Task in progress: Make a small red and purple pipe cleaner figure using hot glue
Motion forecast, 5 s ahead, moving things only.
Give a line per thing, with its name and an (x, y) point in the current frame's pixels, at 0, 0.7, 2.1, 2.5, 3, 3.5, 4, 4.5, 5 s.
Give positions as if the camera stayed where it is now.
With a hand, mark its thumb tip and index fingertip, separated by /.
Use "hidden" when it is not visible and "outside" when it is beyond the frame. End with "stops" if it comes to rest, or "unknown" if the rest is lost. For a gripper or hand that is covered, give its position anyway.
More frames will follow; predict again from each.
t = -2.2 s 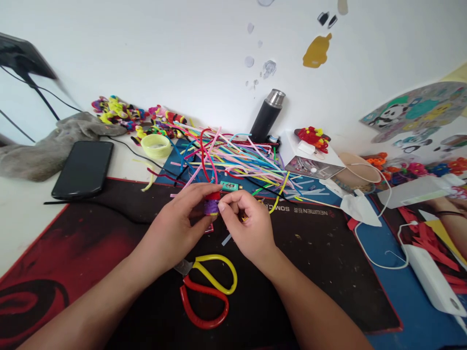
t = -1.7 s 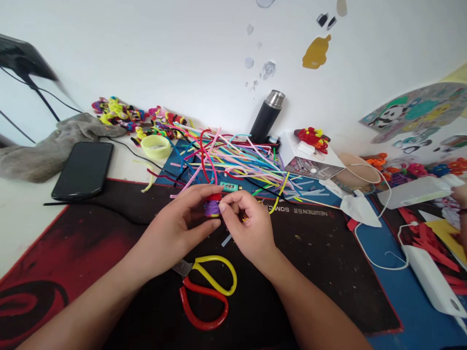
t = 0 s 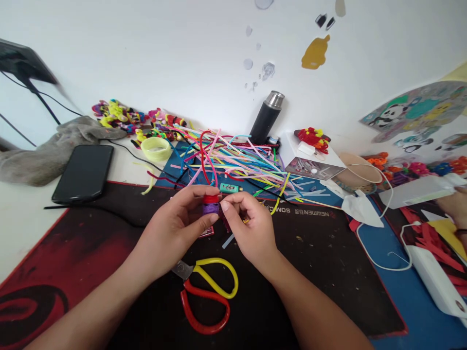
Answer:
left hand: (222, 213)/(220, 194) (222, 212)/(218, 192) (224, 214)/(214, 191) (219, 210)/(213, 187) (215, 202)/(217, 183) (211, 201)/(215, 186) (211, 200)/(215, 187) (211, 200)/(214, 188) (222, 218)/(219, 182)
right hand: (223, 203)/(221, 208) (219, 204)/(223, 211) (223, 199)/(223, 203) (215, 207)/(205, 212) (216, 206)/(211, 218) (213, 209)/(206, 215) (212, 209)/(205, 215) (211, 210)/(205, 216) (213, 208)/(209, 216)

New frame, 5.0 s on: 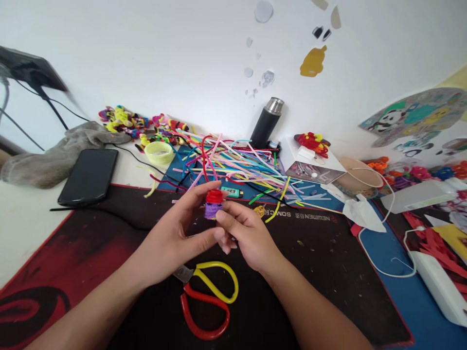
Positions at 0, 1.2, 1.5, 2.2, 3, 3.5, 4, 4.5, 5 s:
red and purple pipe cleaner figure: (214, 204) (206, 195) (207, 197) (206, 198) (206, 196) (206, 196) (207, 197) (207, 197) (211, 198)
left hand: (222, 220)/(220, 185) (219, 207)/(210, 183) (220, 207)/(211, 184) (220, 206)/(211, 184) (219, 205)/(211, 183) (219, 205)/(211, 183) (219, 206)/(212, 184) (219, 208)/(213, 185) (221, 213)/(217, 183)
right hand: (213, 210)/(210, 218) (223, 207)/(214, 196) (222, 209)/(212, 198) (219, 212)/(209, 197) (221, 213)/(212, 195) (215, 217)/(206, 197) (217, 217)/(207, 196) (230, 202)/(221, 189) (230, 199)/(222, 188)

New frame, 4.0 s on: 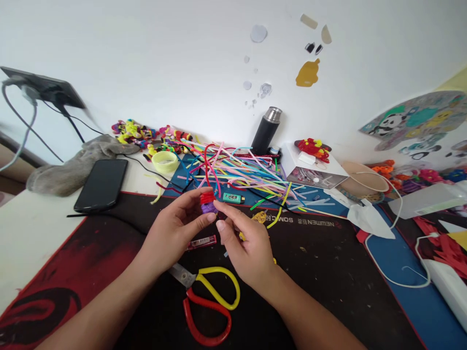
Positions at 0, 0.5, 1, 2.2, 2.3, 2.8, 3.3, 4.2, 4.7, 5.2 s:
red and purple pipe cleaner figure: (208, 203) (209, 203) (212, 204) (214, 207) (213, 207) (214, 207) (215, 209) stops
left hand: (220, 211)/(214, 190) (220, 214)/(215, 192) (221, 218)/(218, 190) (223, 223)/(221, 192) (223, 222)/(220, 192) (222, 222)/(220, 191) (224, 225)/(223, 194) (226, 228)/(226, 197) (224, 225)/(222, 194) (227, 227)/(223, 194)
right hand: (218, 222)/(208, 203) (229, 208)/(222, 196) (230, 205)/(223, 195) (227, 207)/(220, 198) (224, 209)/(218, 198) (221, 211)/(216, 199) (220, 211)/(215, 201) (219, 212)/(213, 202) stops

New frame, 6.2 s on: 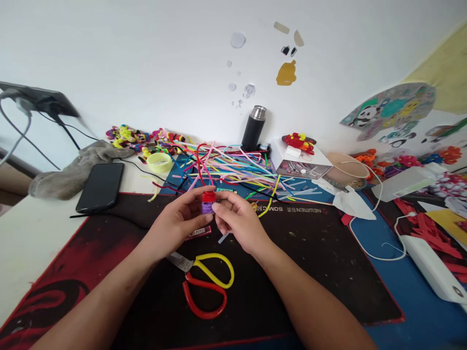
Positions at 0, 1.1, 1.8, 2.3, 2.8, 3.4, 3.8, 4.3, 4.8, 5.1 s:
left hand: (217, 216)/(216, 190) (217, 215)/(216, 190) (209, 203)/(214, 189) (209, 202)/(213, 191) (209, 202)/(212, 190) (212, 205)/(212, 191) (211, 205)/(213, 192) (212, 206)/(212, 193) (209, 203)/(209, 191) (207, 205)/(207, 192)
right hand: (210, 204)/(209, 199) (210, 203)/(209, 199) (210, 204)/(208, 198) (210, 204)/(208, 198) (209, 205)/(208, 198) (208, 206)/(207, 199) (207, 206)/(207, 199) (207, 206)/(206, 199) (202, 213)/(201, 198) (200, 216)/(200, 198)

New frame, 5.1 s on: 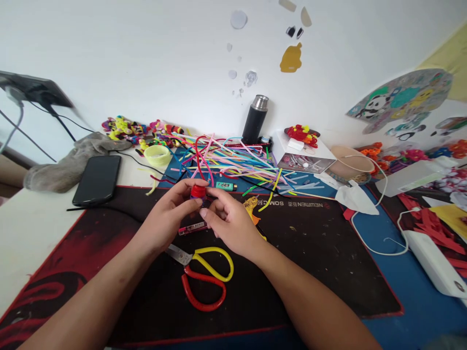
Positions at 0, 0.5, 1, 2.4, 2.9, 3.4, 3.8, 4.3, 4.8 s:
left hand: (205, 199)/(206, 185) (203, 198)/(207, 185) (203, 199)/(207, 183) (209, 200)/(212, 185) (211, 201)/(213, 185) (215, 209)/(215, 180) (213, 202)/(209, 177) stops
right hand: (198, 210)/(198, 191) (198, 212)/(198, 191) (198, 211)/(198, 190) (206, 201)/(200, 194) stops

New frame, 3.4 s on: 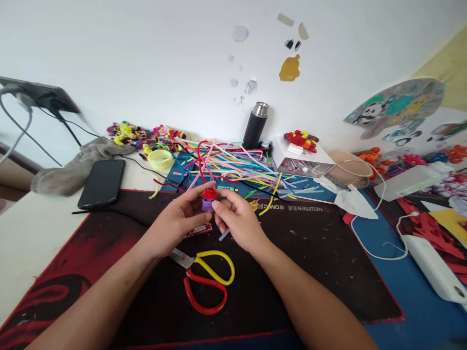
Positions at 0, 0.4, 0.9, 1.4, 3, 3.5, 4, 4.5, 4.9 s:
red and purple pipe cleaner figure: (209, 199) (203, 194) (204, 196) (206, 196) (210, 192) (207, 192) (207, 194) (202, 200) (195, 206)
right hand: (209, 202)/(205, 195) (209, 202)/(206, 194) (210, 200)/(208, 196) (207, 202)/(208, 201) (211, 197)/(216, 198) (208, 198)/(212, 198) (208, 200)/(210, 201) (205, 204)/(209, 206) (234, 183)/(231, 186)

